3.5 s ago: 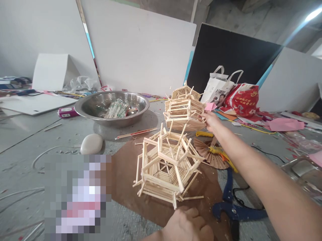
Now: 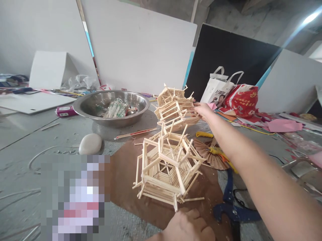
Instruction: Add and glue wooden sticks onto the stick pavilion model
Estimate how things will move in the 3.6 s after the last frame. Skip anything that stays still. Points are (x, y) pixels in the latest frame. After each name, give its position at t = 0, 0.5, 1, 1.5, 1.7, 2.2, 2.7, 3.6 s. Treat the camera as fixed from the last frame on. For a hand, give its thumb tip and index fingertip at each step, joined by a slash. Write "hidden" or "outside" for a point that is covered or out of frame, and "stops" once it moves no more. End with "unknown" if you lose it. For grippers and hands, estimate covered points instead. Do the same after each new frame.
stick pavilion section with pointed roof: (176, 108) (180, 108) (183, 107) (192, 110) stops
right hand: (190, 109)/(189, 105) (193, 108)/(192, 106) (198, 111)/(196, 109) (204, 115)/(202, 117) (204, 119)/(203, 119) (205, 122)/(204, 120) (206, 124)/(205, 120) (205, 121)/(206, 121)

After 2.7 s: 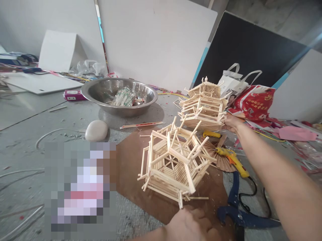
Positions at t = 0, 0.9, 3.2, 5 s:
stick pavilion section with pointed roof: (203, 107) (202, 107) (201, 106) (193, 104)
right hand: (215, 122)/(214, 119) (214, 119)/(215, 119) (210, 120)/(212, 119) (204, 118)/(205, 116)

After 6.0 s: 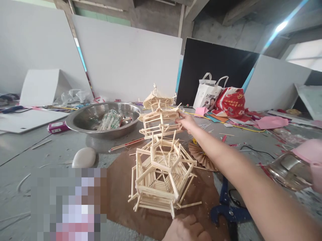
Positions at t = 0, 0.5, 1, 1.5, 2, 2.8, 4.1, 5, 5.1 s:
right hand: (176, 121)/(175, 115) (170, 120)/(172, 114) (178, 125)/(180, 118) (174, 121)/(178, 117) (165, 125)/(174, 117) unknown

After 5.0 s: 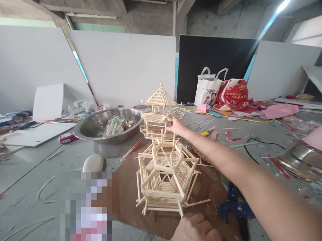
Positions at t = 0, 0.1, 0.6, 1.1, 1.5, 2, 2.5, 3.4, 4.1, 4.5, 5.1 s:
stick pavilion section with pointed roof: (159, 112) (159, 112) (159, 114) (165, 118) stops
left hand: (221, 232)/(209, 239) (221, 233)/(210, 239) (223, 235)/(210, 240) outside outside outside/(197, 239) (182, 209)/(178, 201) (200, 240)/(201, 225) (136, 195)/(141, 187) (138, 191)/(140, 188) (144, 189)/(147, 183)
right hand: (166, 128)/(167, 120) (166, 129)/(167, 120) (168, 135)/(166, 125) (191, 132)/(188, 130) (215, 170)/(209, 166) (212, 188)/(205, 183) (207, 200)/(205, 199) (209, 223)/(207, 226) (213, 209)/(205, 207) (210, 209)/(203, 208) (209, 207)/(204, 207)

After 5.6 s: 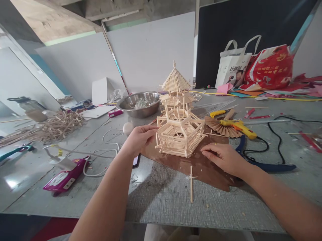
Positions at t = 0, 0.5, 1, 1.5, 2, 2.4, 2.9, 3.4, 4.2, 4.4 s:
hexagonal stick pavilion base: (180, 135) (180, 135) (180, 135) (180, 135) (178, 127) (177, 128) stops
short wooden stick: hidden hidden (187, 165) (197, 159) (190, 149) (190, 145) (192, 154) (194, 151) hidden hidden
wooden stick with small crosspiece: (191, 184) (191, 184) (191, 184) (187, 178) (188, 173) stops
left hand: (157, 131)/(160, 131) (156, 131)/(158, 129) (179, 161)/(176, 167) (189, 156)/(186, 164) (183, 149)/(180, 155) (186, 151)/(185, 154) (190, 154)/(191, 162) (187, 151)/(187, 154) (173, 128)/(176, 130) (175, 123)/(173, 132)
right hand: (205, 153)/(201, 154) (201, 159)/(197, 157) (194, 180)/(186, 175) (192, 171)/(194, 173) (195, 163)/(196, 165) (205, 147)/(200, 144) (201, 149)/(201, 151) (205, 151)/(205, 153) (190, 134)/(190, 134) (189, 136)/(189, 137)

